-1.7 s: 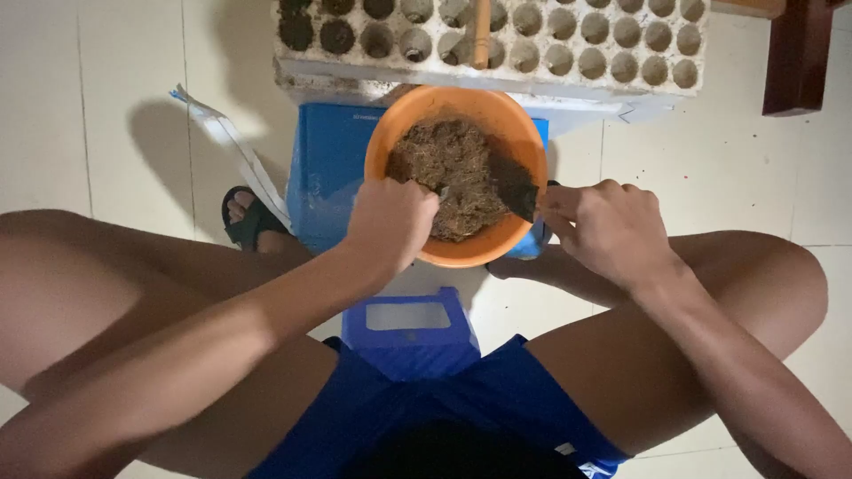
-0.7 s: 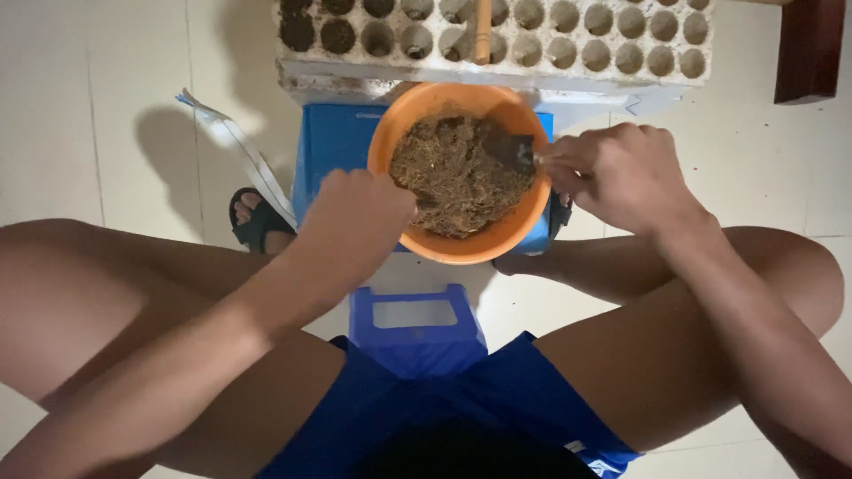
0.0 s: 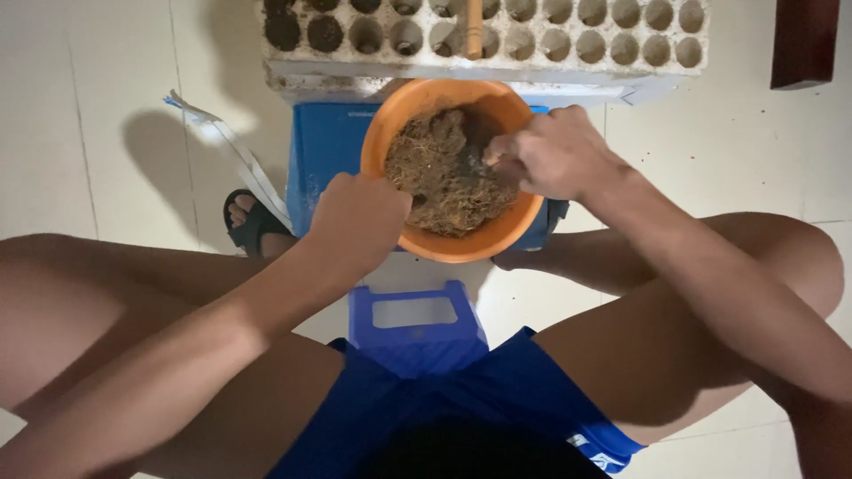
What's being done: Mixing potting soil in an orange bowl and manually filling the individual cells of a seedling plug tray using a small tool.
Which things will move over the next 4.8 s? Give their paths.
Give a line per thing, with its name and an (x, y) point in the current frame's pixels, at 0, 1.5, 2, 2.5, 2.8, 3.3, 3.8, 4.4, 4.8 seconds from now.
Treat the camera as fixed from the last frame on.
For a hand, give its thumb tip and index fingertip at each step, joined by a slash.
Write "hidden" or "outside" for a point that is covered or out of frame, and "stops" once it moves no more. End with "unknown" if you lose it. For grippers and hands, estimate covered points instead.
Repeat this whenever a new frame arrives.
wide-blade mini shovel with wooden handle: (479, 161) (457, 223) (461, 215) (481, 175) (481, 173) (441, 211) (458, 196) (482, 171) (467, 157)
narrow mini trowel with wooden handle: (414, 201) (394, 180) (401, 174) (400, 174) (393, 171) (393, 163) (386, 162) (379, 152) (407, 160)
left hand: (379, 212)/(369, 238) (367, 178)/(362, 189) (371, 173)/(361, 188) (370, 173)/(361, 189) (364, 166)/(355, 179) (373, 167)/(346, 188) (366, 167)/(349, 178) (364, 153)/(325, 166) (396, 165)/(375, 179)
right hand: (497, 166)/(504, 165) (488, 233)/(488, 232) (491, 230)/(487, 223) (514, 187)/(502, 183) (509, 183)/(506, 184) (452, 217)/(460, 219) (474, 194)/(473, 196) (495, 177)/(492, 169) (485, 167)/(485, 164)

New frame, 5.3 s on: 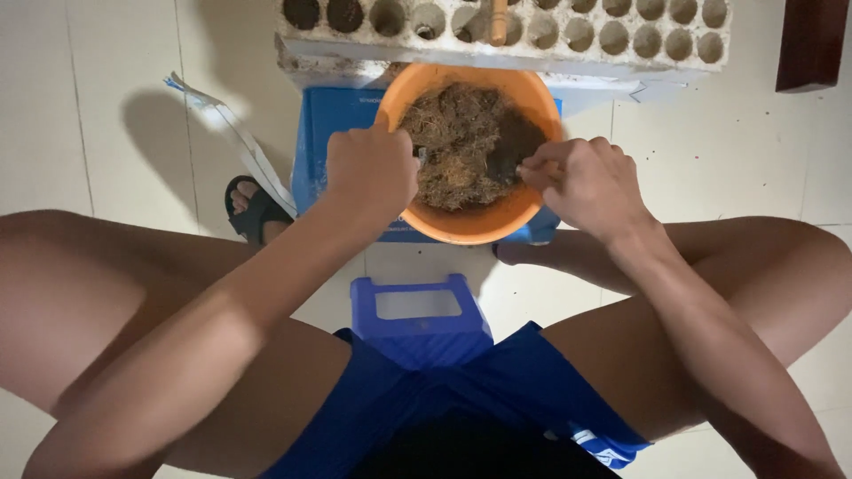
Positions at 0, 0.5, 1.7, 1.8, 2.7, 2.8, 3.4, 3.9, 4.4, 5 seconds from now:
wide-blade mini shovel with wooden handle: (514, 169) (486, 163) (487, 174) (502, 145) (530, 163) (519, 190) (525, 146) (546, 146) (524, 168) (569, 143)
narrow mini trowel with wooden handle: (419, 157) (437, 163) (425, 127) (426, 130) (423, 171) (431, 189) (454, 154) (423, 159) (460, 167) (466, 146)
left hand: (410, 160)/(389, 182) (430, 168)/(400, 177) (415, 127)/(378, 162) (412, 120)/(381, 161) (406, 167)/(366, 195) (416, 189)/(385, 204) (443, 160)/(415, 170) (376, 163)/(387, 179) (454, 177)/(433, 178) (460, 153)/(430, 158)
right hand: (534, 172)/(531, 172) (501, 164)/(501, 165) (504, 165)/(512, 198) (530, 166)/(521, 173) (546, 167)/(558, 194) (540, 190)/(557, 216) (548, 153)/(550, 163) (561, 154)/(563, 138) (546, 167)/(566, 188) (601, 146)/(607, 160)

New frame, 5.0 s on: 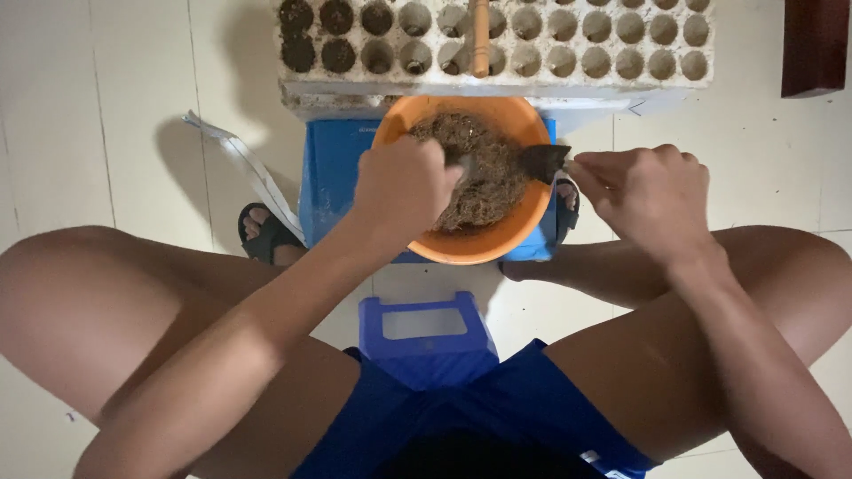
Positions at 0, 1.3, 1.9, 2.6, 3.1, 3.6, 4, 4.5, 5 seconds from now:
wide-blade mini shovel with wooden handle: (558, 162) (503, 175) (524, 169) (479, 192) (442, 171) (474, 170) (463, 149) (500, 155) (491, 188)
narrow mini trowel with wooden handle: (459, 169) (457, 159) (415, 144) (411, 195) (398, 155) (401, 167) (416, 143) (418, 158) (421, 193)
left hand: (453, 175)/(425, 182) (448, 161)/(430, 183) (390, 149)/(385, 171) (388, 199)/(382, 223) (375, 155)/(363, 186) (377, 166)/(374, 181) (399, 153)/(384, 155) (397, 160)/(392, 182) (409, 186)/(382, 210)
right hand: (589, 164)/(597, 178) (520, 187)/(523, 188) (534, 168)/(563, 195) (489, 199)/(511, 207) (458, 180)/(464, 183) (494, 177)/(502, 189) (481, 162)/(488, 170) (514, 160)/(534, 174) (514, 207)/(512, 198)

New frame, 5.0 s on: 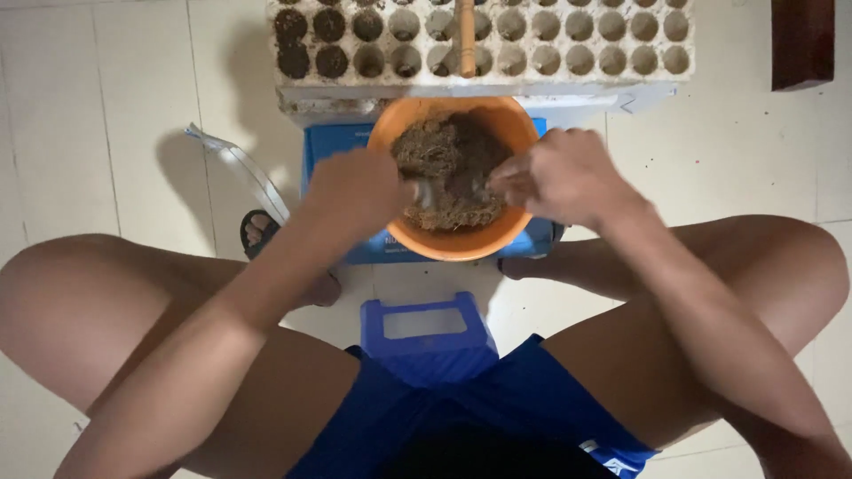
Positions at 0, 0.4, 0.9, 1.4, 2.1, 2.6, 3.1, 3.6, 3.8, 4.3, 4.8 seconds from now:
wide-blade mini shovel with wooden handle: (485, 185) (457, 201) (486, 181) (522, 186) (513, 204) (494, 171) (469, 147) (496, 155) (494, 150) (496, 145) (516, 158)
narrow mini trowel with wooden handle: (417, 192) (424, 220) (416, 221) (467, 179) (424, 170) (421, 155) (408, 164) (405, 180) (403, 163) (411, 153) hidden
left hand: (405, 184)/(380, 209) (396, 224)/(391, 242) (387, 220)/(383, 245) (459, 187)/(426, 192) (404, 174)/(388, 194) (414, 154)/(388, 162) (392, 169)/(369, 194) (375, 179)/(371, 204) (376, 150)/(366, 181) (390, 149)/(388, 177) (388, 172)/(375, 197)
right hand: (507, 202)/(506, 194) (470, 206)/(463, 197) (512, 183)/(502, 169) (537, 188)/(541, 194) (532, 210)/(537, 241) (504, 173)/(519, 183) (482, 157)/(508, 172) (506, 167)/(543, 171) (516, 156)/(544, 176) (505, 146)/(534, 156) (531, 165)/(550, 178)

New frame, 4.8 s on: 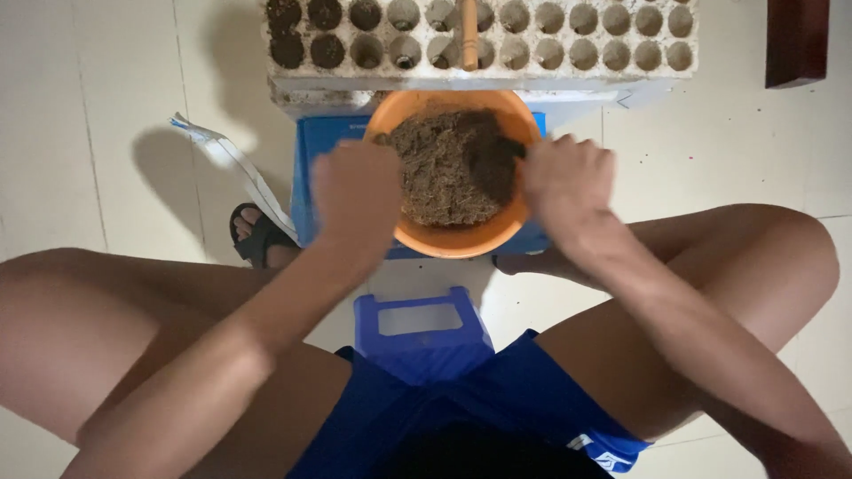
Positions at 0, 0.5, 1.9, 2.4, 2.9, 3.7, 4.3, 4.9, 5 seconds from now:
wide-blade mini shovel with wooden handle: (514, 153) (506, 165) (468, 208) (486, 189) (487, 192) (472, 164) (464, 153) (470, 219) (452, 220)
narrow mini trowel with wooden handle: hidden hidden hidden hidden hidden (400, 150) (414, 132) (422, 211) (406, 191)
left hand: (384, 166)/(370, 191) (384, 146)/(379, 162) (384, 152)/(379, 167) (380, 150)/(375, 163) (386, 144)/(382, 165) (380, 147)/(374, 168) (410, 144)/(381, 158) (402, 194)/(382, 214) (380, 179)/(371, 206)
right hand: (529, 160)/(548, 174) (529, 166)/(533, 172) (482, 228)/(481, 231) (504, 192)/(523, 216) (498, 196)/(512, 219) (479, 159)/(495, 172) (467, 149)/(486, 167) (497, 228)/(495, 225) (471, 232)/(472, 229)

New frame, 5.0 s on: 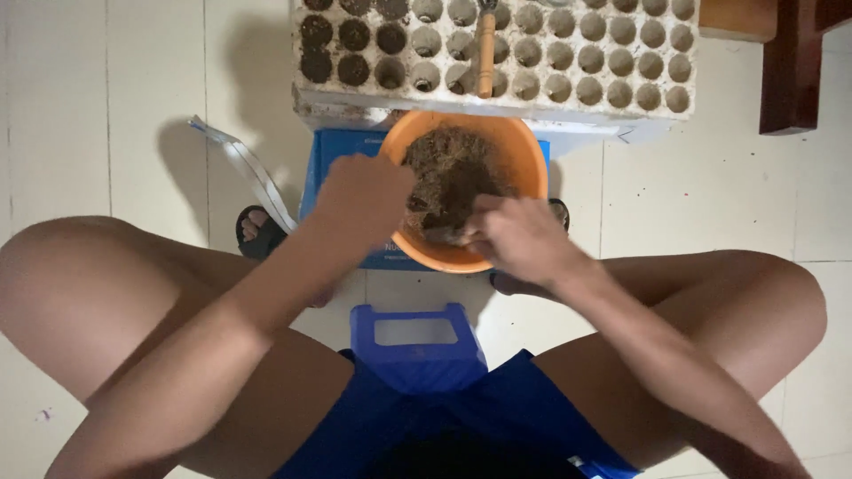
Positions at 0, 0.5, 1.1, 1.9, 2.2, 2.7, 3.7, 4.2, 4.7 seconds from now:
wide-blade mini shovel with wooden handle: (457, 236) (464, 226) (491, 197) (506, 180) (493, 181) (521, 201) (529, 184) (481, 207) (502, 166)
narrow mini trowel with wooden handle: (414, 205) (410, 189) (410, 190) (443, 169) (446, 166) (440, 171) (451, 206) (439, 164) (438, 169)
left hand: (391, 192)/(380, 216) (382, 202)/(376, 213) (375, 203)/(370, 215) (429, 180)/(407, 196) (437, 168)/(416, 186) (430, 179)/(419, 186) (433, 198)/(423, 212) (424, 170)/(413, 191) (438, 178)/(410, 189)
right hand: (475, 248)/(475, 246) (476, 237)/(476, 230) (535, 217)/(516, 203) (521, 184)/(528, 180) (509, 185)/(511, 189) (531, 203)/(545, 208) (546, 185)/(555, 187) (494, 218)/(487, 206) (512, 175)/(511, 171)

